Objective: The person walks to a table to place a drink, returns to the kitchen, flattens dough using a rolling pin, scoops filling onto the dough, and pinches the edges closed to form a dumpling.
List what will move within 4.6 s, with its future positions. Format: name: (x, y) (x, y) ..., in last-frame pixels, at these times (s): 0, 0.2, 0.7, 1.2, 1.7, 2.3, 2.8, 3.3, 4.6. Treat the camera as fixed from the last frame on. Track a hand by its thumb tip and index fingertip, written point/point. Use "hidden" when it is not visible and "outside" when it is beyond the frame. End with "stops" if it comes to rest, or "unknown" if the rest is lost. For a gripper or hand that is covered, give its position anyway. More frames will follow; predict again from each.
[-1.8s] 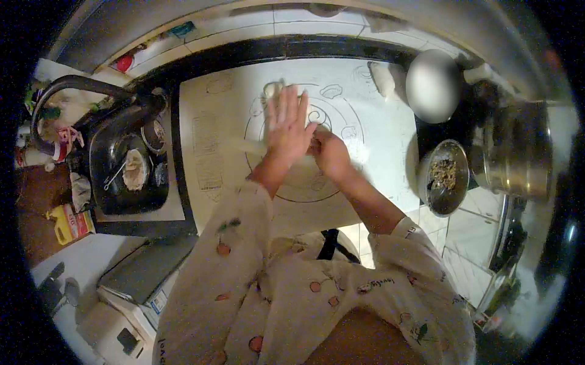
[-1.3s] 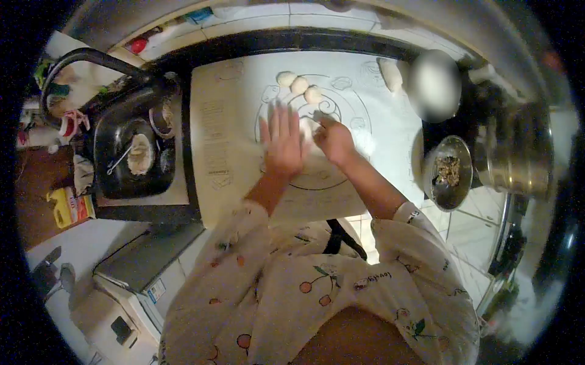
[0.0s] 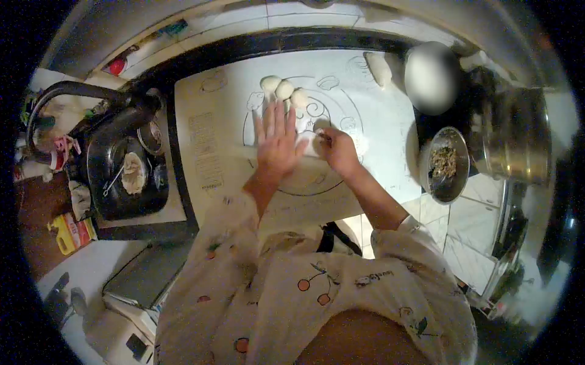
white rolling pin: (283, 151) (269, 196) (279, 147) (281, 185) (275, 202) (281, 185) (280, 180) (280, 171) (280, 171)
round dough wrapper (dumpling): (308, 151) (297, 161) (308, 163) (302, 152) (303, 155) (303, 151) (334, 147) (318, 161) hidden
left hand: (304, 141)/(291, 107) (286, 217)/(277, 192) (310, 125)/(297, 94) (306, 189)/(293, 160) (297, 218)/(288, 194) (312, 192)/(299, 156) (302, 193)/(291, 165) (294, 149)/(323, 144) unknown
right hand: (320, 142)/(319, 133) (310, 147)/(310, 138) (316, 142)/(319, 131) (319, 147)/(318, 137) (321, 143)/(325, 131) (319, 148)/(320, 135) (341, 128)/(336, 133) (351, 148)/(349, 147) (427, 173)/(430, 163)

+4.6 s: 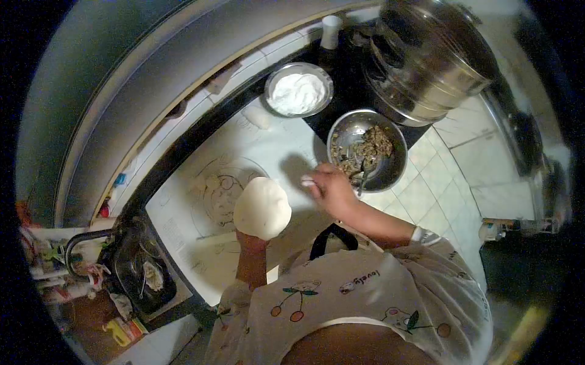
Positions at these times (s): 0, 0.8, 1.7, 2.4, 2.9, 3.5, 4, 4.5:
round dough wrapper (dumpling): hidden hidden hidden hidden hidden (316, 185) (303, 188) (289, 187)
metal spoon: (363, 179) (395, 139) (382, 175) (373, 172) (379, 156) (348, 182) (326, 188) (377, 167)
right hand: (310, 187)/(306, 177) (398, 143)/(396, 139) (390, 180)/(386, 177) (384, 163)/(378, 164) (401, 154)/(395, 153) (372, 212)/(368, 199) (363, 210)/(353, 202) (388, 185)/(385, 177)

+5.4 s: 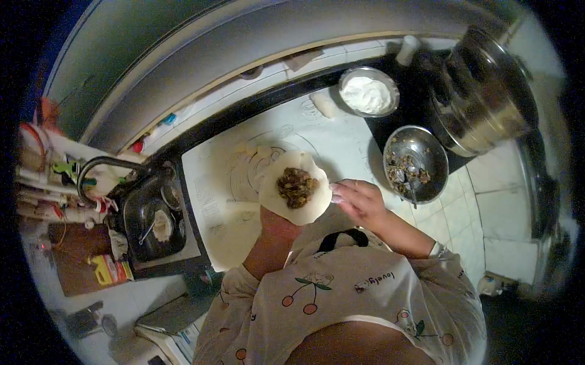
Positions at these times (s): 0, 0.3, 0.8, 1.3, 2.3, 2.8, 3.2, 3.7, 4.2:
round dough wrapper (dumpling): (295, 188) (270, 198) (268, 212) (280, 217) (282, 220) (286, 225) (287, 227) (283, 223) (279, 229)
left hand: (271, 180)/(293, 163) (272, 198)/(274, 175) (293, 208)/(276, 189) (276, 214)/(286, 198) (296, 227)/(286, 205) (315, 247)/(287, 193) (317, 248)/(298, 201) (316, 242)/(291, 193) (310, 251)/(293, 201)
right hand: (339, 202)/(333, 187) (311, 203)/(301, 195) (300, 201)/(294, 189) (310, 205)/(307, 200) (312, 215)/(308, 203) (315, 207)/(314, 199) (323, 215)/(323, 204) (323, 220)/(316, 199) (321, 221)/(309, 218)

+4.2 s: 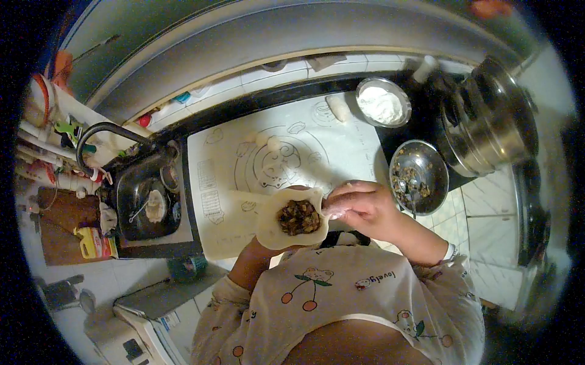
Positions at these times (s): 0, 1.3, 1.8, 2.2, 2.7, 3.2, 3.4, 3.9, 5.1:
round dough wrapper (dumpling): (293, 218) (294, 208) (292, 201) (294, 204) (297, 212) (299, 201) (302, 204) (298, 200) (303, 204)
left hand: (319, 244)/(310, 192) (314, 244)/(317, 184) (316, 233)/(308, 180) (318, 234)/(311, 181) (318, 242)/(316, 185) (326, 235)/(312, 178) (324, 240)/(313, 189) (307, 240)/(318, 179) (317, 203)/(320, 192)
right hand: (337, 214)/(327, 209) (340, 222)/(333, 198) (334, 222)/(332, 209) (337, 208)/(339, 190) (334, 219)/(327, 209) (339, 207)/(337, 195) (339, 198)/(338, 179) (339, 209)/(334, 200) (338, 217)/(327, 212)

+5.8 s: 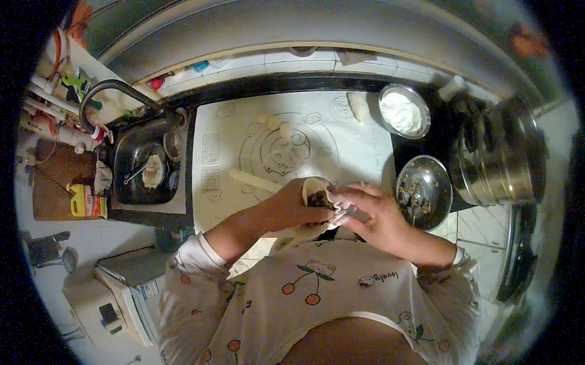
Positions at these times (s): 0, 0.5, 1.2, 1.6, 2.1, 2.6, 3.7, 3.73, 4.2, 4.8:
round dough wrapper (dumpling): (318, 203) (321, 208) (327, 187) (332, 192) (342, 202) (351, 191) (350, 205) (351, 205) (357, 218) (357, 216)
left hand: (331, 216)/(333, 198) (333, 223)/(334, 206) (331, 203)/(330, 178) (338, 205)/(336, 182) (350, 221)/(349, 189) (360, 212)/(360, 186) (362, 225)/(364, 200) (362, 227)/(364, 201) (367, 237)/(372, 213) (372, 232)/(366, 214)
right hand: (341, 221)/(335, 195) (344, 225)/(339, 203) (347, 216)/(348, 197) (352, 221)/(348, 206) (364, 227)/(361, 208) (374, 208)/(375, 196) (373, 234)/(369, 218) (373, 235)/(369, 219) (375, 238)/(365, 203) (382, 233)/(377, 223)

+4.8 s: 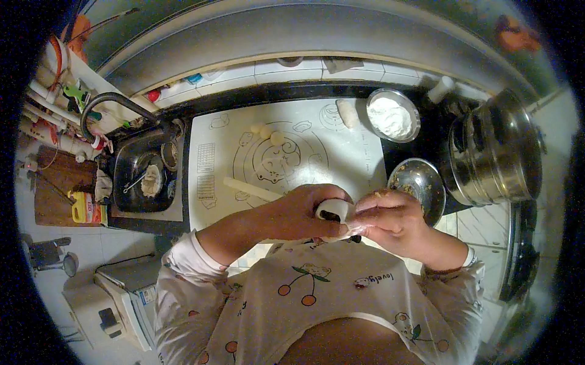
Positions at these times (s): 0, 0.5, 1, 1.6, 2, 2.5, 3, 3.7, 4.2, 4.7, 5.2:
round dough wrapper (dumpling): (334, 216) (337, 229) (340, 204) (337, 208) (341, 222) (340, 231) (340, 211) (324, 208) (323, 225) (327, 232) (327, 234)
left hand: (348, 232)/(345, 215) (342, 246)/(354, 225) (349, 237)/(356, 187) (352, 241)/(347, 190) (346, 258)/(354, 205) (341, 266)/(354, 221) (341, 258)/(363, 184) (341, 241)/(338, 186) (332, 260)/(341, 205) (329, 275)/(351, 204) (331, 269)/(350, 218)
right hand: (359, 232)/(352, 222) (352, 245)/(336, 224) (366, 219)/(365, 207) (363, 222)/(356, 208) (362, 242)/(350, 211) (360, 248)/(354, 236) (367, 223)/(363, 210) (350, 215)/(339, 204) (340, 237)/(332, 215) (350, 242)/(344, 227) (350, 246)/(344, 232)

